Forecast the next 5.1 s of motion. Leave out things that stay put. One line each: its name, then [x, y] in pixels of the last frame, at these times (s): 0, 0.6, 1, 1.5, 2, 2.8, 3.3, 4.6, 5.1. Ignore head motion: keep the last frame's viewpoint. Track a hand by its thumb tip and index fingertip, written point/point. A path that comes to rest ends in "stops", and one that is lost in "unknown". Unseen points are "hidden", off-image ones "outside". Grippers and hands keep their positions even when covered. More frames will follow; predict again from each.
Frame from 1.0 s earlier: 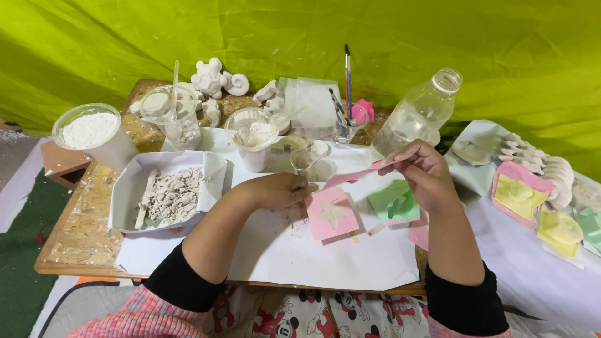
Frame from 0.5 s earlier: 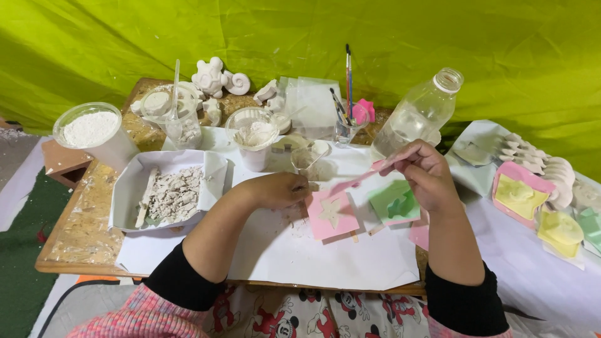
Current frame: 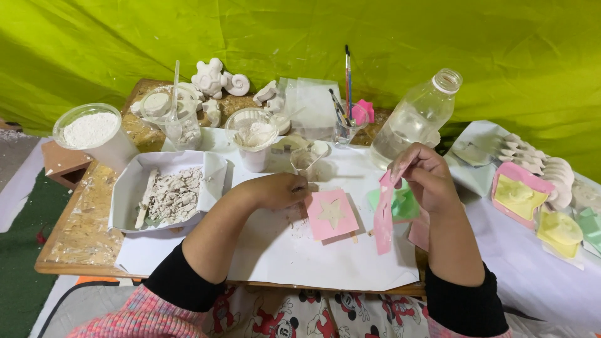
pink paper sheet: [384, 211] [357, 185] [379, 206] [371, 203] [355, 186] [374, 208] [371, 207] [379, 209] [360, 195]

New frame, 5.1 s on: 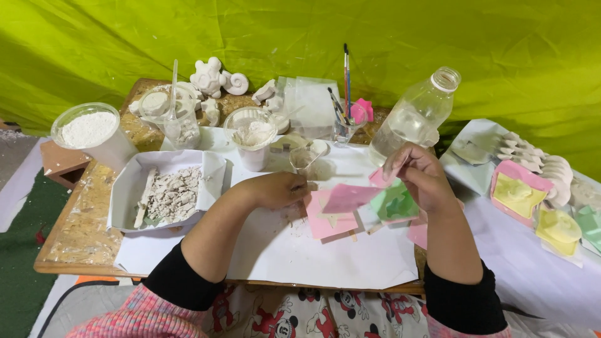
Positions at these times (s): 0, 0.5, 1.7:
pink paper sheet: [359, 194] [386, 212] [376, 207]
left hand: [303, 190]/[297, 198] [303, 206]/[303, 201] [303, 209]/[303, 199]

